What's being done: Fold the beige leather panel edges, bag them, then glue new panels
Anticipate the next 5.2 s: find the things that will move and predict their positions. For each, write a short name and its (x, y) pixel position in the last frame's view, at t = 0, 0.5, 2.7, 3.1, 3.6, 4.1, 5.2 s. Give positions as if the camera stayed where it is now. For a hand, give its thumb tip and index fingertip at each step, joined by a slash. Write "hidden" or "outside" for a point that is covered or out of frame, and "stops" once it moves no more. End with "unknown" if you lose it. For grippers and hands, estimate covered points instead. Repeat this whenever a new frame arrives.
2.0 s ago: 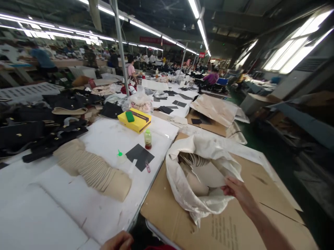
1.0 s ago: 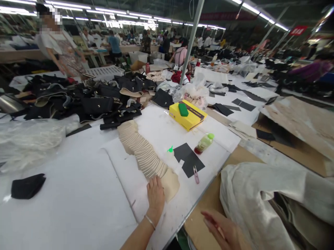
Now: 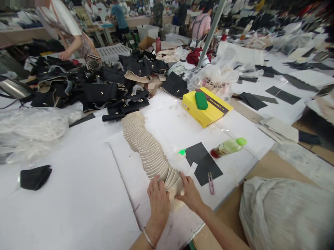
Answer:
stack of beige leather panels: (172, 186) (171, 185) outside outside hidden hidden hidden
right hand: (179, 196)/(181, 172) (177, 194)/(179, 172) outside outside unknown

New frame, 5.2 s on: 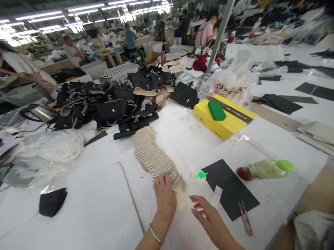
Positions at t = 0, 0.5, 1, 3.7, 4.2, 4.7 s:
stack of beige leather panels: (153, 160) (153, 160) (153, 160) (153, 160) (153, 160) (159, 166)
left hand: (170, 192)/(169, 178) (172, 190)/(171, 176) (173, 186)/(163, 165) (155, 178)/(154, 168) (159, 172)/(157, 168) (158, 170)/(155, 163)
right hand: (194, 209)/(190, 199) (184, 201)/(186, 188) (183, 200)/(185, 188) unknown

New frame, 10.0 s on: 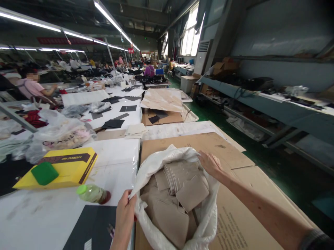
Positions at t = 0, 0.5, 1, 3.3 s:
white woven sack: (175, 198) (164, 181) (164, 183) hidden
left hand: (138, 194)/(137, 195) (110, 155)/(104, 155) (104, 165)/(102, 164) unknown
right hand: (199, 157)/(199, 159) (199, 121)/(199, 122) (189, 122)/(191, 123) unknown

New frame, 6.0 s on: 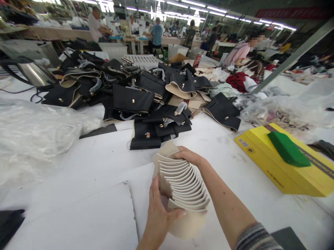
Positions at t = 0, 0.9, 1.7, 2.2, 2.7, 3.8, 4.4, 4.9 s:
fanned stack of beige leather panels: (180, 187) (185, 195) (202, 241) outside outside outside outside outside
left hand: (178, 208)/(156, 176) (212, 229)/(184, 201) outside/(197, 245) outside outside outside outside outside
right hand: (176, 158)/(172, 156) (182, 165)/(178, 163) (203, 206)/(192, 199) (228, 239)/(226, 219) outside outside outside outside

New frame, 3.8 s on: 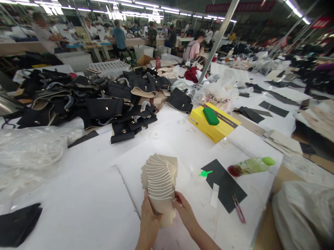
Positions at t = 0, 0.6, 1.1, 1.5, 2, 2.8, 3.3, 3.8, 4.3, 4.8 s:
left hand: (156, 214)/(146, 190) (154, 213)/(159, 190) (160, 213)/(165, 197) (161, 207)/(163, 191) (165, 205)/(167, 194) (167, 205)/(164, 183) (168, 205)/(166, 186) (170, 218)/(172, 202) (167, 208)/(163, 188) (168, 208)/(162, 188)
right hand: (174, 200)/(173, 192) (171, 178)/(168, 176) (178, 185)/(173, 184) (177, 186)/(172, 185) (176, 183)/(171, 182) (175, 179)/(170, 178) (174, 176)/(169, 175) (173, 186)/(168, 184) (163, 173)/(157, 169) (163, 173)/(160, 176)

